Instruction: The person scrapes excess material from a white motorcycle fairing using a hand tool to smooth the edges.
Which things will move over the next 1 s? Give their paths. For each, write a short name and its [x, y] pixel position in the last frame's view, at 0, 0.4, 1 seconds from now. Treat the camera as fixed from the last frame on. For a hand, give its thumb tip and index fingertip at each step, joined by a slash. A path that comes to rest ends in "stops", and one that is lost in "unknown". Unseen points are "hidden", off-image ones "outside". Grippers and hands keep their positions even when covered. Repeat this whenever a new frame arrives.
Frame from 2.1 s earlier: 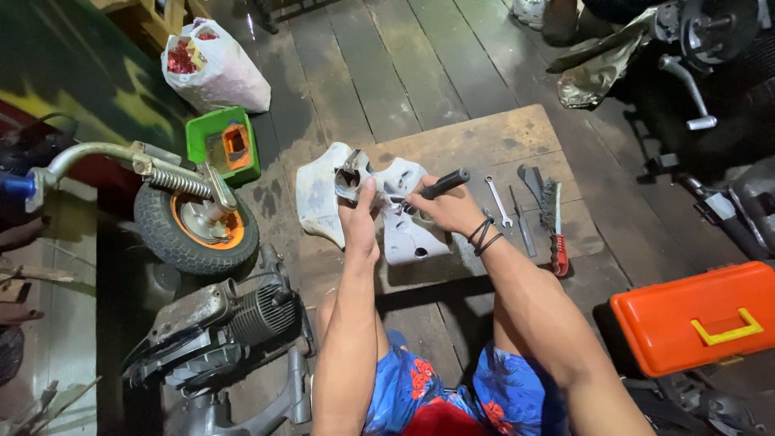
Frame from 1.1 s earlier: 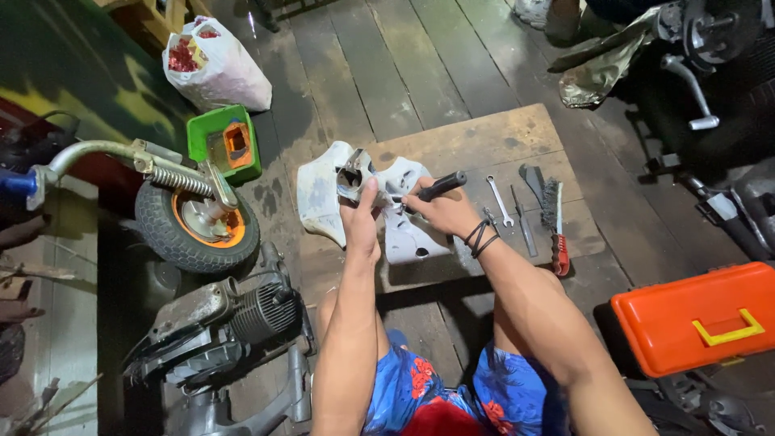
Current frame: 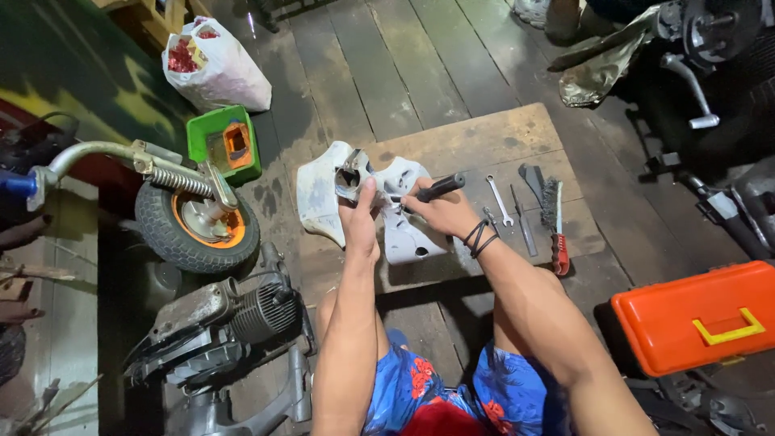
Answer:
left hand: [378, 175]/[353, 169] [375, 175]/[350, 170] [366, 186]/[358, 172]

